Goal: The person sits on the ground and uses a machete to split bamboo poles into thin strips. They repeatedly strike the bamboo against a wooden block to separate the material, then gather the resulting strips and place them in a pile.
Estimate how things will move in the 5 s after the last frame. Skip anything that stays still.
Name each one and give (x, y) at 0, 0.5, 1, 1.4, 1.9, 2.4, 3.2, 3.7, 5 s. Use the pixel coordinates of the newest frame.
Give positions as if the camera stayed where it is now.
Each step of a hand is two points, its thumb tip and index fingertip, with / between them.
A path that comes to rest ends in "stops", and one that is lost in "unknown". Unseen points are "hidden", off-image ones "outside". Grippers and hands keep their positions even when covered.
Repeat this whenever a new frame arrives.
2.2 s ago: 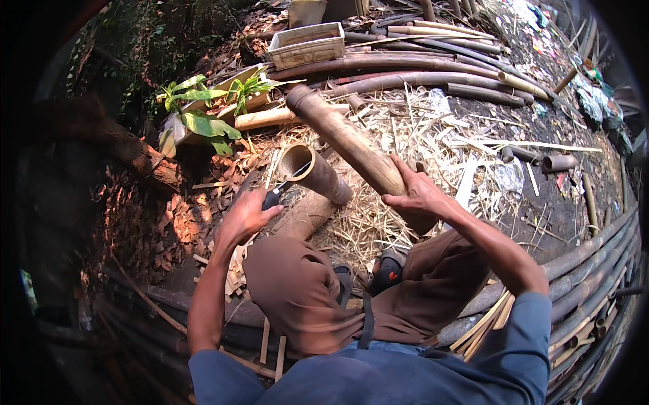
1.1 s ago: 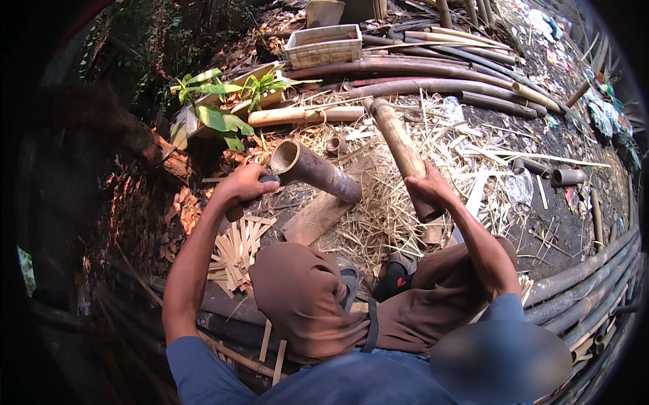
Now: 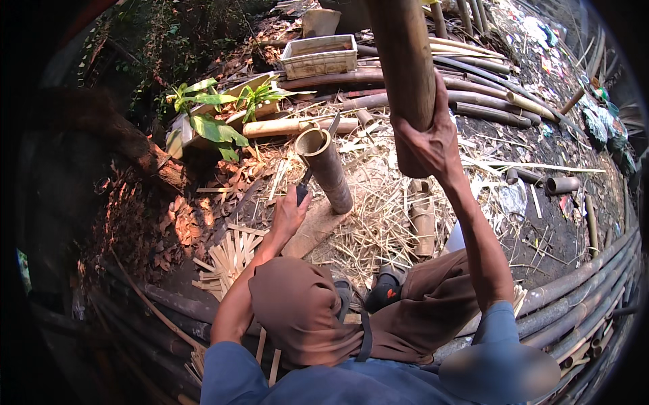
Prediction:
machete with black handle: (314, 162) (322, 177) (326, 178) (323, 204) (330, 201) (344, 195) (342, 185) (359, 233) (378, 219)
thick bamboo club: (406, 66) (366, 74) (380, 104) (376, 186) (448, 191) stops
brown bamboo workpiece: (327, 170) (331, 171) (331, 166) (317, 181) (316, 176) (339, 180) (321, 169) (288, 173) (313, 180)
bamboo half section: hidden hidden hidden hidden hidden hidden (389, 207) (377, 228) (350, 201)
left hand: (311, 196)/(301, 194) (321, 198)/(310, 197) (325, 196)/(315, 195) (327, 216)/(317, 213) (338, 213)/(317, 200) (336, 199)/(309, 161) (332, 153)/(311, 126) (258, 153)/(246, 136) (302, 142)/(312, 134)
right hand: (395, 120)/(437, 69) (383, 137)/(408, 86) (393, 158)/(415, 120) (392, 217)/(397, 182) (389, 210)/(397, 204) (342, 228)/(343, 226) (349, 218)/(348, 226) (369, 251)/(375, 253) (376, 257)/(381, 246)

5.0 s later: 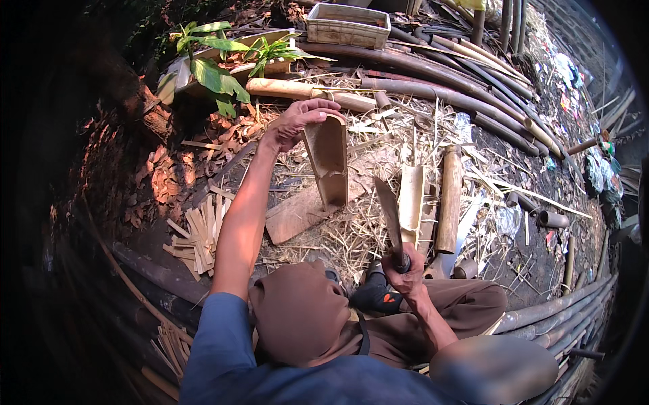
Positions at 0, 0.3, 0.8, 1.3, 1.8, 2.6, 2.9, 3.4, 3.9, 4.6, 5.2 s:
machete with black handle: (390, 220) (369, 209) (464, 238) (374, 228) (348, 217) (345, 139) (340, 146) (336, 141) (337, 145) (349, 122) (354, 132)
brown bamboo workpiece: (329, 162) (331, 164) (334, 163) (322, 164) (330, 168) (331, 176) (334, 172) (333, 165) (334, 166) (335, 166) (342, 155)
left hand: (327, 117)/(338, 109) (336, 119)/(345, 114) (338, 117)/(347, 114) (303, 119)/(323, 105) (348, 163)/(323, 122) (338, 167)/(336, 159) (341, 175)/(340, 163) (341, 181)/(334, 167) (340, 184)/(337, 174) (340, 176)/(335, 162) (361, 33)/(363, 23)
right hand: (381, 260)/(389, 250) (385, 250)/(392, 246) (397, 247)/(401, 243) (379, 268)/(384, 270) (351, 253)/(359, 257) (367, 198)/(365, 183) (365, 198)/(366, 184) (351, 205)/(360, 182) (363, 203)/(366, 187) (366, 197)/(373, 198) (380, 184)/(384, 183)

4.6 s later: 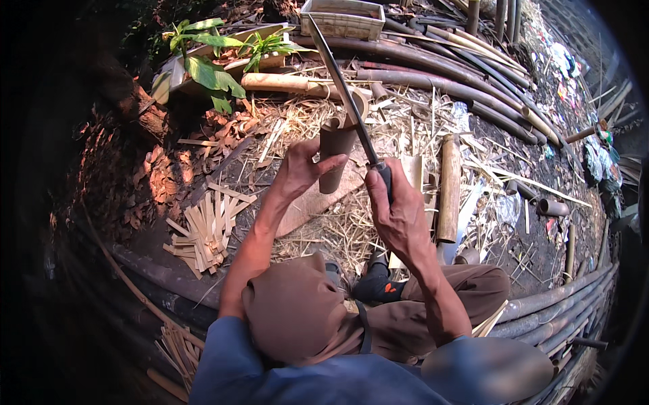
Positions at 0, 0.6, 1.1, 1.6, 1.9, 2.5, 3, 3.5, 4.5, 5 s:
machete with black handle: (350, 104) (355, 114) (365, 123) (353, 164) (369, 161) (380, 151) (364, 133) (357, 134) (348, 163) (354, 190)
brown bamboo workpiece: (337, 150) (344, 138) (347, 122) (353, 138) (351, 147) (340, 149) (348, 164) (362, 163) (352, 154) (350, 149)
left hand: (342, 161)/(337, 147) (360, 16)/(362, 7) (353, 39)/(354, 34) (366, 124)/(355, 100) (366, 105)/(362, 99) (340, 130)/(335, 125) (356, 159)/(350, 153) (322, 75)/(313, 52) (363, 125)/(364, 109) (362, 104)/(359, 89)
right hand: (369, 180)/(376, 182) (384, 166)/(387, 165) (389, 164)/(390, 173) (357, 191)/(364, 187) (383, 201)/(388, 195) (395, 206)/(396, 194) (391, 186)/(384, 176) (382, 196)/(385, 178) (354, 197)/(359, 193) (361, 221)/(364, 214)

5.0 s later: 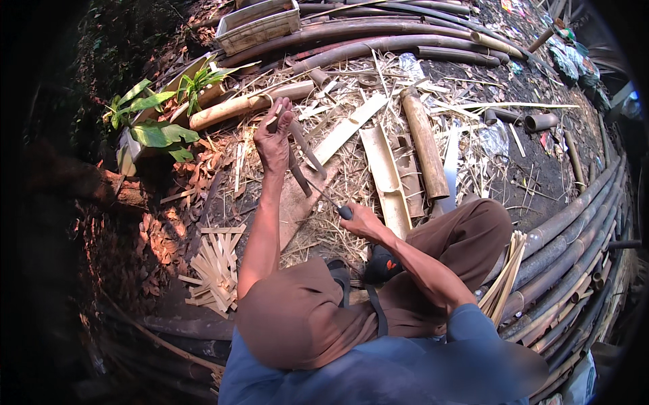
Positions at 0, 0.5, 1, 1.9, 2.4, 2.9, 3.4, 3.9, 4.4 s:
machete with black handle: (321, 192) (360, 195) (262, 211) (263, 210) (304, 207) (286, 209) (286, 208) (315, 212) (316, 211)
brown bamboo workpiece: (292, 162) (258, 171) (266, 204) (261, 198) (257, 198) (259, 198) (261, 194) (250, 192) (244, 183)
narrow bamboo strip: (305, 146) (317, 139) stops
left hand: (282, 116)/(277, 101) (212, 133)/(214, 133) (202, 204)/(221, 207) (197, 198)/(212, 199) (197, 195)/(213, 196) (194, 195)/(213, 195) (202, 189)/(217, 196) (239, 182)/(233, 181) (244, 185)/(247, 175)
right hand: (339, 219)/(342, 211) (353, 205)/(361, 199) (296, 239)/(302, 239) (295, 236)/(302, 240) (323, 231)/(331, 238) (304, 230)/(310, 236) (312, 233)/(319, 240) (329, 233)/(335, 240) (329, 231)/(334, 244)

